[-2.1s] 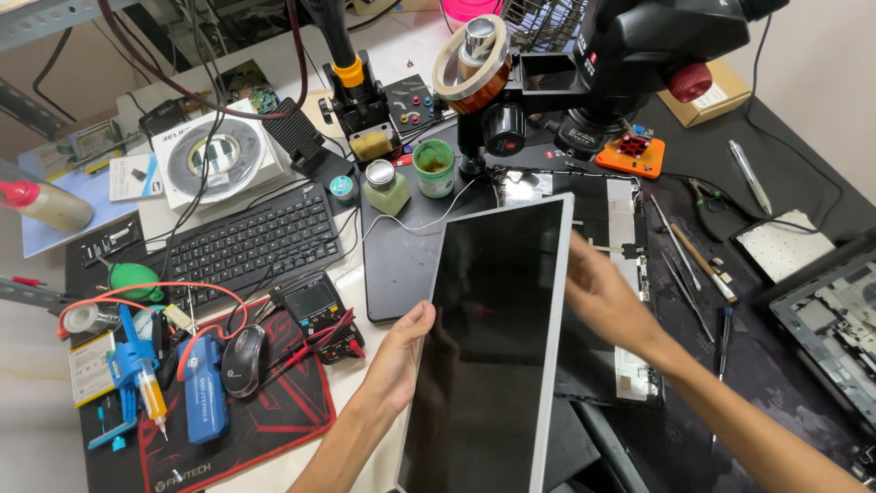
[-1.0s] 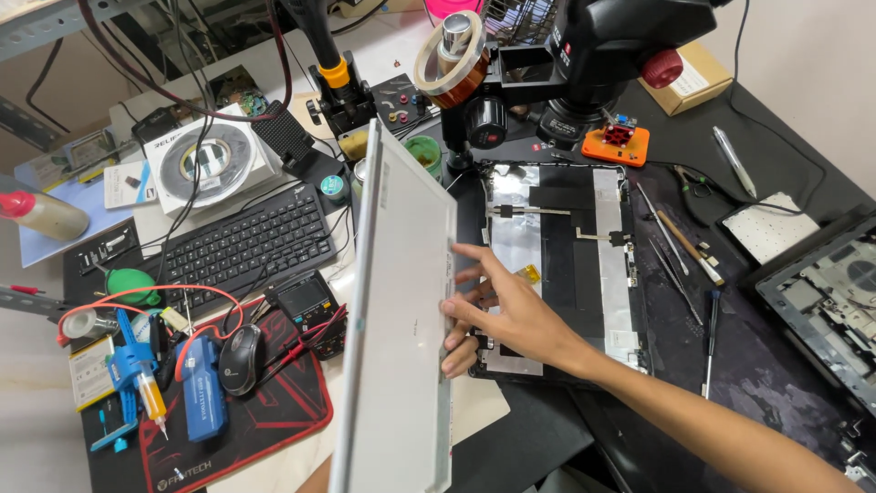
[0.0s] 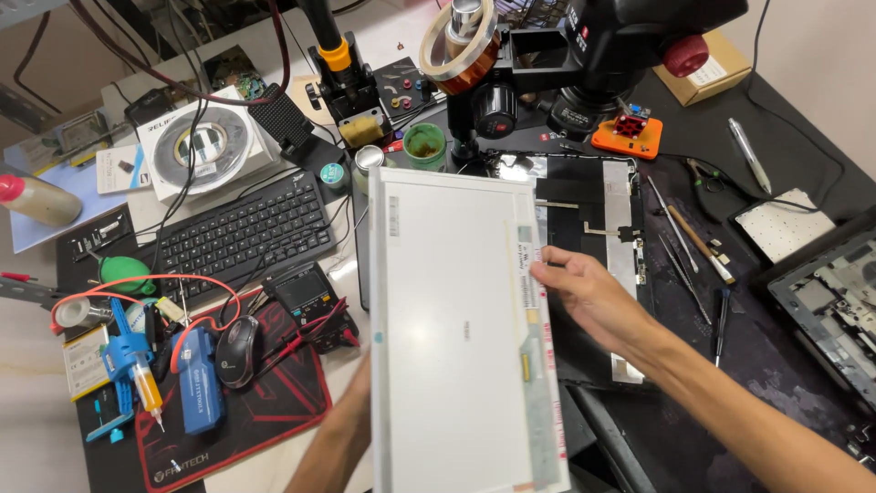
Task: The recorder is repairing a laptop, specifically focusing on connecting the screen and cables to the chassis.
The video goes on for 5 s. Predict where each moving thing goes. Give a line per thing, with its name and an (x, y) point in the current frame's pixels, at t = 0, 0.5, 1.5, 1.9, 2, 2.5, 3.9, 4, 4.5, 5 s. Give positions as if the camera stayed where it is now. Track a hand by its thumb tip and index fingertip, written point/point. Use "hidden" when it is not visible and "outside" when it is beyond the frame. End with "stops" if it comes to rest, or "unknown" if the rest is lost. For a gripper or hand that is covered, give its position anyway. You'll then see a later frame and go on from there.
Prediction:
laptop LCD screen panel: (463, 331) (450, 325) (428, 282) (427, 277) (427, 276) (428, 274) (426, 276) (430, 277) stops
display cable with yellow-taped connector: (542, 281) (542, 281) (542, 281) (542, 281) (542, 281) (545, 284) (527, 278) (524, 277) (507, 282) (519, 277)
left hand: (375, 293)/(431, 316) (407, 332)/(411, 324) (388, 286)/(396, 279) (388, 279)/(397, 268) (387, 279)/(396, 269) (389, 275)/(396, 264) (387, 281)/(393, 273) (391, 281)/(396, 271) (403, 280)/(403, 274) (399, 285)/(406, 277)
right hand: (534, 268)/(519, 275) (530, 268)/(522, 283) (582, 403)/(548, 318) (561, 409)/(557, 319) (557, 389)/(557, 310) (541, 292)/(549, 273) (533, 281)/(533, 277) (529, 284)/(527, 269) (509, 294)/(511, 278) (526, 285)/(520, 281)

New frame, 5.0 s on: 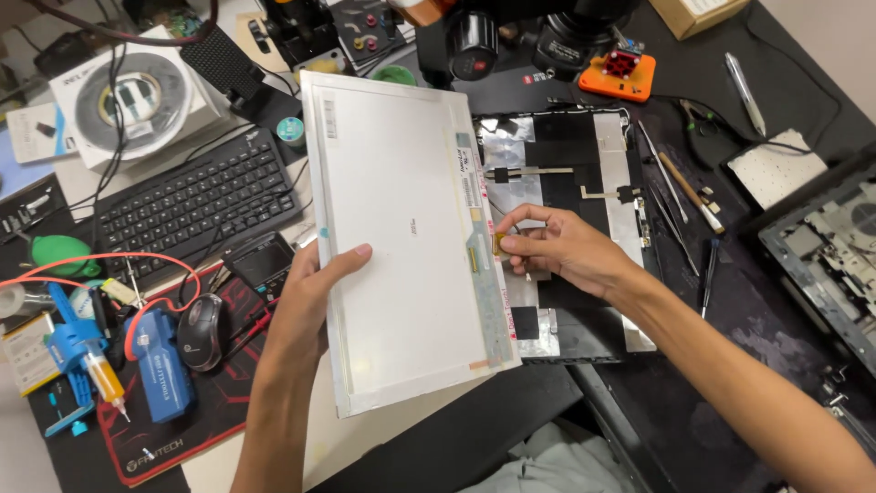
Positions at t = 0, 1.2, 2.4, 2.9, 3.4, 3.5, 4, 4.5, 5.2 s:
display cable with yellow-taped connector: (501, 244) (487, 257) stops
left hand: (365, 251)/(373, 239) (375, 252)/(386, 240) (377, 247)/(383, 242) (379, 248)/(384, 243) (382, 248)/(389, 243) stops
right hand: (506, 242)/(499, 237) (494, 253)/(491, 250) (490, 256)/(487, 251) (488, 255)/(487, 251) (486, 259)/(484, 251) (486, 259)/(483, 252) (487, 257)/(486, 254) stops

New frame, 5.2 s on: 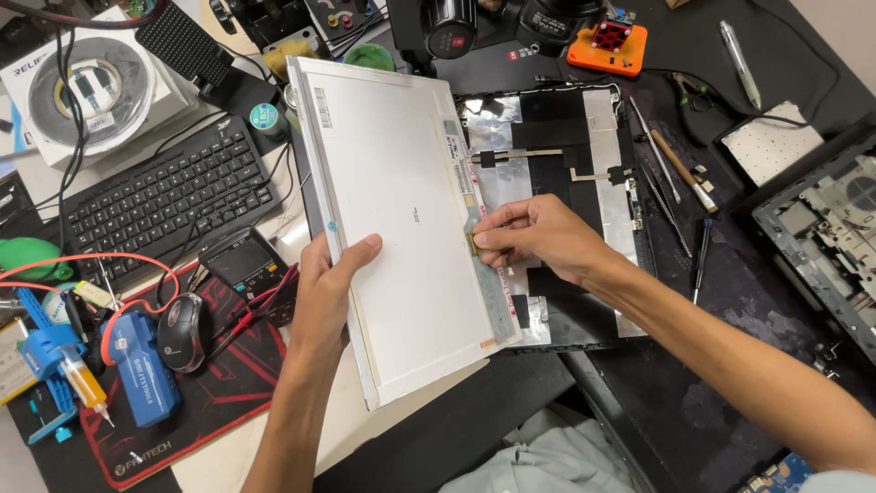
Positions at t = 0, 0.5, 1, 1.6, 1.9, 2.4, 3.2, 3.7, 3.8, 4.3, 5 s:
laptop LCD screen panel: (411, 223) (408, 227) (412, 225) (413, 228) (417, 227) (418, 226) (407, 220) (409, 228) (412, 231) (434, 235) (451, 252)
left hand: (373, 240)/(379, 235) (371, 245)/(379, 237) (375, 242)/(383, 233) (380, 241)/(390, 231) (384, 241)/(393, 233) (383, 241)/(392, 229) (369, 237)/(379, 222) (378, 239)/(389, 229) (382, 239)/(394, 230) (435, 239)/(436, 224) (470, 248)/(445, 252)
right hand: (482, 240)/(477, 236) (498, 223)/(487, 223) (474, 252)/(483, 241) (473, 249)/(502, 257) (480, 249)/(495, 250) (480, 246)/(501, 252) (476, 279)/(486, 241) (473, 315)/(473, 251) (474, 311)/(465, 254) (505, 288)/(472, 201) (516, 259)/(475, 199)

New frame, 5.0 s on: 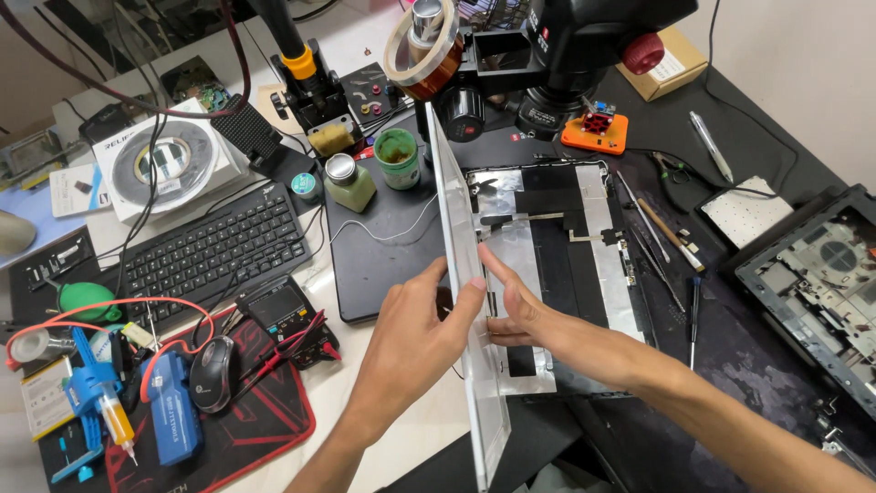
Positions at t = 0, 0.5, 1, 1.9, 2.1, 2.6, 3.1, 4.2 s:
laptop LCD screen panel: (468, 288) (503, 285) (578, 309) (581, 294) (582, 289) (588, 291) (579, 289) (576, 287)
left hand: (484, 281)/(463, 289) (519, 298)/(491, 259) (656, 340)/(591, 309) (481, 270)/(468, 273) (483, 276)/(469, 283) (491, 292)/(492, 295) (493, 304)/(490, 284) (490, 276)/(485, 259)
right hand: (520, 288)/(489, 251) (550, 289)/(508, 263) (664, 308)/(588, 286) (634, 287)/(601, 287) (637, 286)/(614, 287) (639, 282)/(621, 286) (634, 283)/(618, 292) (634, 279)/(610, 291)

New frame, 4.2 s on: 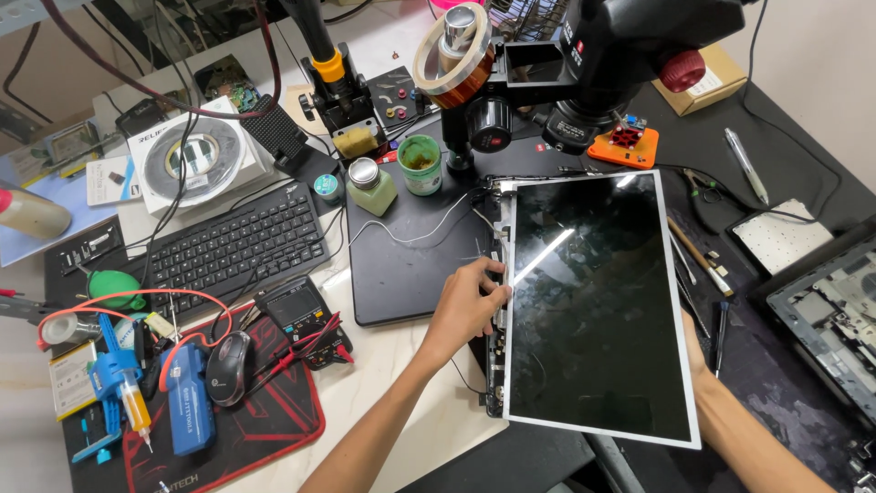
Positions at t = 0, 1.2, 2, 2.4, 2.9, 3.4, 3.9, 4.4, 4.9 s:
left hand: (507, 289)/(502, 272) (510, 280)/(504, 261) (509, 260)/(499, 240) (509, 258)/(496, 238) (487, 222)/(480, 220) (491, 215)/(493, 202) (493, 212)/(496, 193) (480, 214)/(493, 185) (497, 220)/(501, 195)
right hand: (657, 297)/(630, 309) (652, 296)/(635, 305) (648, 294)/(631, 304) (647, 295)/(629, 306) (647, 296)/(616, 300) (645, 296)/(613, 297) (643, 292)/(610, 297) (645, 289)/(617, 296) (643, 287)/(611, 289)

